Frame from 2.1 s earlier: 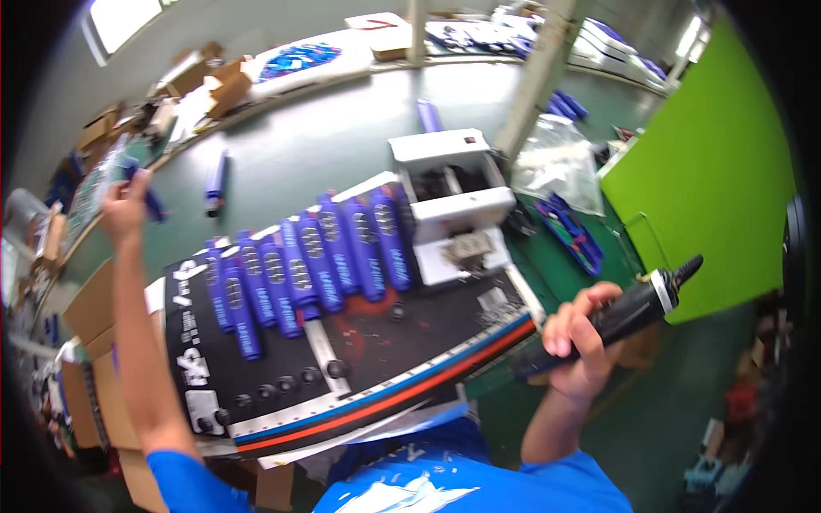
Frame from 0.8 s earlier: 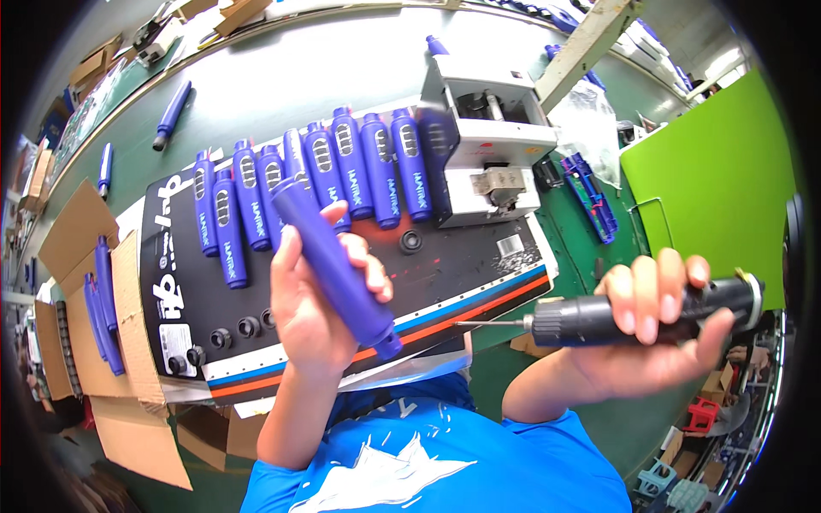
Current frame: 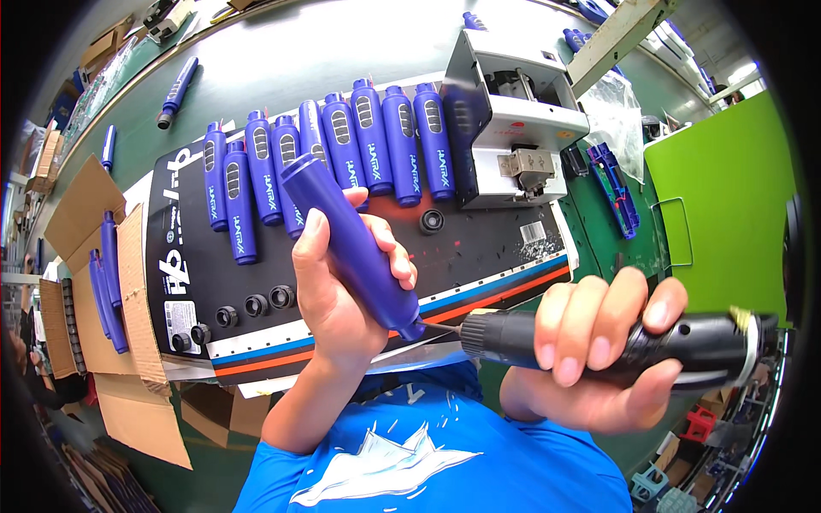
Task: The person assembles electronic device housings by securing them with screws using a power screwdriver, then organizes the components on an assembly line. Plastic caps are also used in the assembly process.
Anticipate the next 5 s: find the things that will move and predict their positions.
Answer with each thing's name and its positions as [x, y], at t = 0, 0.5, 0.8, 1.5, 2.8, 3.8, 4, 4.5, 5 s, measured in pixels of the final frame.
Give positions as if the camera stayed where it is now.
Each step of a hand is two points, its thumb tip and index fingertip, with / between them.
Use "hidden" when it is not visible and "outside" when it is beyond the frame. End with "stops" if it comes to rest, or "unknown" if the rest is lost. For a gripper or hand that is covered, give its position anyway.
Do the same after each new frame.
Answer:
black power screwdriver: [613, 346] [597, 347] [462, 303] [531, 268] [208, 91] [617, 286] [638, 280] [685, 172] [646, 151]
blue device housing: [353, 248] [287, 269] [223, 266] [252, 281] hidden [280, 36] stops
blue device housing: [473, 22] [473, 22] [473, 22] [473, 22] [473, 22] [411, 44] [421, 54] [242, 104] [270, 272]
left hand: [300, 217]/[361, 194] [212, 260]/[281, 227] [129, 270]/[176, 216] [235, 291]/[241, 227] [368, 239]/[358, 241] [395, 47]/[423, 36] [404, 50]/[411, 38] [179, 104]/[255, 76] [239, 272]/[270, 232]
right hand: [679, 391]/[658, 313] [634, 389]/[663, 285] [396, 354]/[415, 252] [467, 290]/[479, 224] [263, 129]/[262, 89] [602, 282]/[608, 262] [611, 276]/[624, 253] [659, 132]/[672, 126] [603, 111]/[613, 125]

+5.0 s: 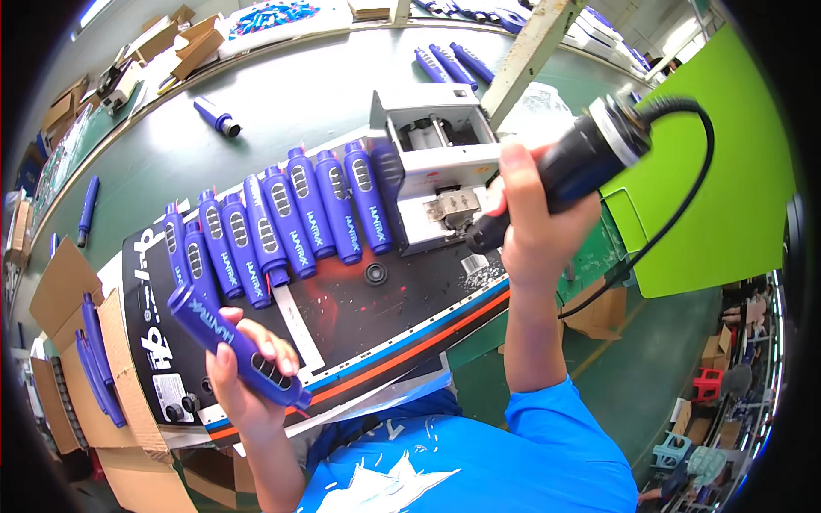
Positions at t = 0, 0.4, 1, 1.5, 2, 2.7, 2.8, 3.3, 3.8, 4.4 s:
black power screwdriver: [562, 173] [596, 291] [576, 170] [581, 336] [557, 370] [518, 383] [510, 384] [526, 375] [360, 272] [397, 368]
blue device housing: [239, 348] [269, 323] [270, 343] [262, 321] [249, 324] [247, 343] [249, 340] [246, 339] [198, 372] [254, 351]
left hand: [214, 348]/[235, 308] [246, 299]/[275, 272] [243, 325]/[261, 298] [241, 295]/[275, 263] [267, 298]/[276, 271] [284, 323]/[280, 278] [289, 324]/[283, 278] [274, 329]/[278, 278] [182, 352]/[205, 309] [221, 370]/[240, 300]
right hand: [511, 147]/[526, 156] [680, 278]/[642, 238] [537, 129]/[538, 143] [695, 350]/[652, 286] [676, 391]/[641, 321] [626, 418]/[592, 347] [610, 418]/[577, 352] [586, 394]/[589, 312] [368, 299]/[376, 273] [378, 409]/[355, 331]

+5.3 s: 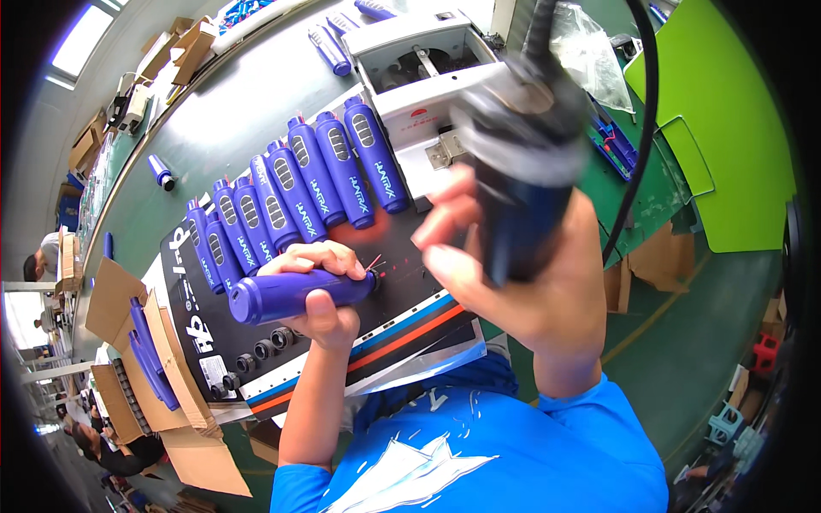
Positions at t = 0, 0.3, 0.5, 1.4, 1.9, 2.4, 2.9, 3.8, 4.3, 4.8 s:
black power screwdriver: [520, 180] [200, 238] [213, 267] [637, 276] [608, 281] [631, 248] [573, 40] [579, 358] [540, 390] [462, 411]
blue device housing: [301, 294] [307, 292] [309, 292] [212, 118] [196, 98] stops
blue device housing: [328, 50] [328, 50] [328, 50] [328, 50] [328, 50] [140, 138] [278, 350] [300, 292] [283, 298] [287, 296]
black plastic cap: [373, 281] [331, 245] [310, 226] [254, 177] [214, 127] stops
left hand: [309, 311]/[304, 258] [333, 298]/[342, 278] [306, 282]/[338, 293] [243, 91]/[245, 106] [283, 86]/[295, 70] [184, 101]/[152, 91] [235, 339]/[251, 289] [244, 279]/[274, 235] [267, 279]/[264, 250] [284, 287]/[272, 250]
right hand: [441, 258]/[444, 190] [177, 251]/[171, 228] [187, 255]/[188, 237] [622, 275]/[629, 244] [586, 288]/[593, 262] [633, 241]/[633, 194] [479, 9]/[513, 8] [739, 419]/[700, 292] [692, 480]/[664, 361] outside/[539, 397]

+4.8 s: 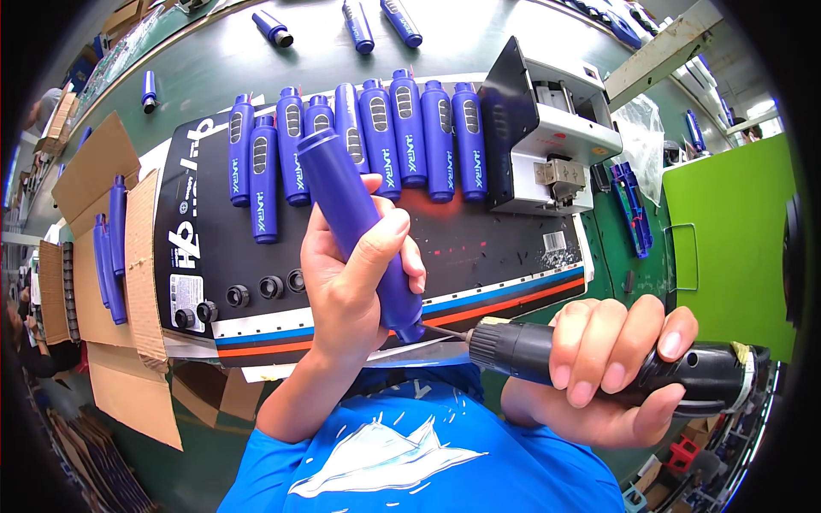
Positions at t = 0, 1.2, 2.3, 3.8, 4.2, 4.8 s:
black power screwdriver: [612, 364] [521, 284] [237, 169] [613, 305] [627, 308] [712, 199]
blue device housing: [359, 233] [255, 273] hidden outside stops
blue device housing: [358, 24] [358, 24] [358, 24] [246, 43] [188, 130] [132, 128]
blue device housing: [400, 21] [400, 21] [400, 21] [267, 31] [217, 141] [218, 157]
left hand: [399, 221]/[380, 178] [283, 248]/[255, 224] [329, 234]/[318, 211] [280, 34]/[257, 33] [228, 160]/[201, 138] [149, 197]/[100, 150]
right hand: [685, 414]/[677, 343] [438, 321]/[441, 237] [225, 163]/[232, 136] [593, 304]/[599, 279] [620, 300]/[632, 272] [701, 152]/[712, 144]

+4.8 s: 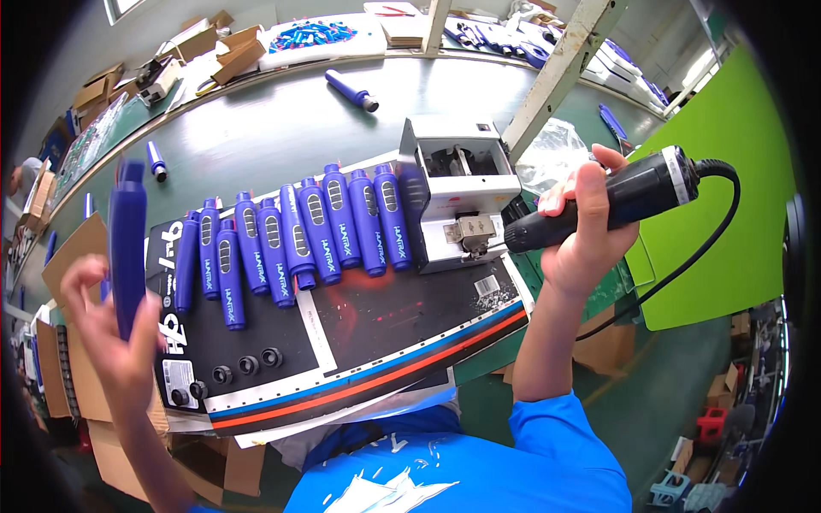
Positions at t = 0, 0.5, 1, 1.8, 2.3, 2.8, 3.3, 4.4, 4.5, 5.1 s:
black power screwdriver: [603, 203] [573, 199] [590, 316] [594, 237] [566, 199] [594, 290] [584, 213] [509, 382] [498, 380] [464, 394]
blue device housing: [127, 250] [304, 387] [287, 351] [289, 343] [290, 350] [289, 326] hidden [256, 319] stops
left hand: [144, 298]/[102, 261] [278, 428]/[250, 380] [213, 316]/[267, 265] [242, 324]/[276, 283] [242, 335]/[261, 284] [239, 304]/[272, 263] unknown
right hand: [576, 166]/[596, 150] [530, 163]/[542, 172] [684, 306]/[647, 264] [590, 201]/[586, 205] [521, 180]/[529, 185] [650, 271]/[618, 254] [546, 177]/[555, 190] [619, 408]/[579, 346] [611, 412]/[568, 344] [550, 454]/[523, 364]

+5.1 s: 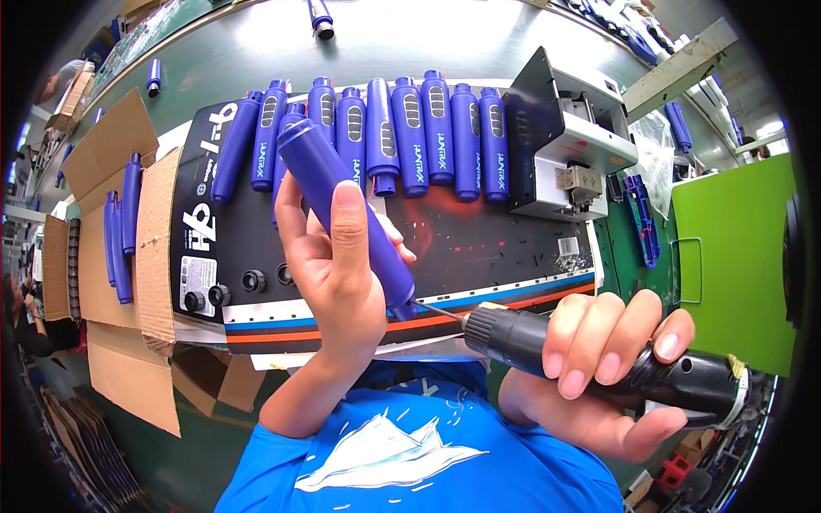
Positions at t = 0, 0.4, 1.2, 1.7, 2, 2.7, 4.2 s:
black power screwdriver: [603, 360] [584, 380] [593, 382] [605, 355] [597, 359] [664, 356] [666, 336]
blue device housing: [348, 218] [338, 219] [345, 224] [367, 207] [378, 206] [357, 201] [377, 218]
left hand: [342, 189]/[331, 164] [319, 189]/[331, 164] [313, 191]/[325, 164] [385, 229]/[368, 171] [389, 256]/[347, 178] [377, 257]/[357, 175] [357, 208]/[394, 180]
right hand: [676, 440]/[671, 340] [627, 469]/[644, 371] [665, 468]/[671, 373] [674, 432]/[672, 338] [648, 450]/[652, 344] [724, 432]/[733, 353] [741, 374]/[728, 317]

